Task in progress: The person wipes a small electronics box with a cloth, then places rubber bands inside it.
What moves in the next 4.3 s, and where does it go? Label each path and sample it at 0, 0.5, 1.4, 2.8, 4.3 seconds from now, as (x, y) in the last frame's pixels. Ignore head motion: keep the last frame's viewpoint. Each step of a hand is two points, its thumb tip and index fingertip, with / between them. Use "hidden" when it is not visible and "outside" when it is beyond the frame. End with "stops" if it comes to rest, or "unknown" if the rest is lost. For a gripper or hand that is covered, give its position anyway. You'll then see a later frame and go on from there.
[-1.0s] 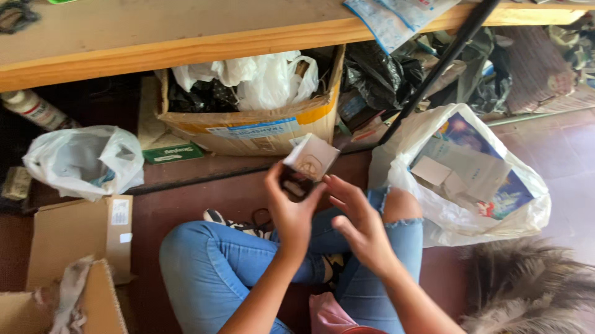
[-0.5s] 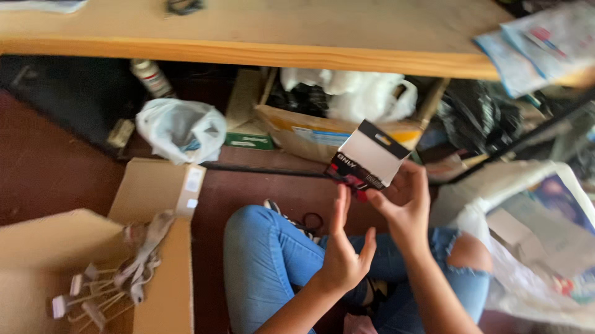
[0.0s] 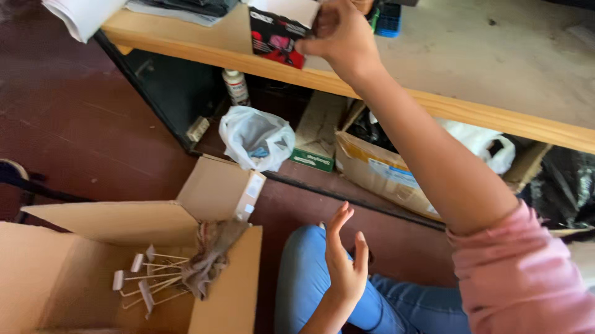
small black and red electronics box: (282, 32) hidden hidden hidden (256, 21)
gray-brown cloth: (211, 253) (211, 253) (211, 253) (210, 225) (409, 228)
left hand: (356, 234)/(348, 213) (323, 219)/(310, 208) (323, 219)/(316, 208) (212, 238)/(195, 220) (403, 209)/(394, 194)

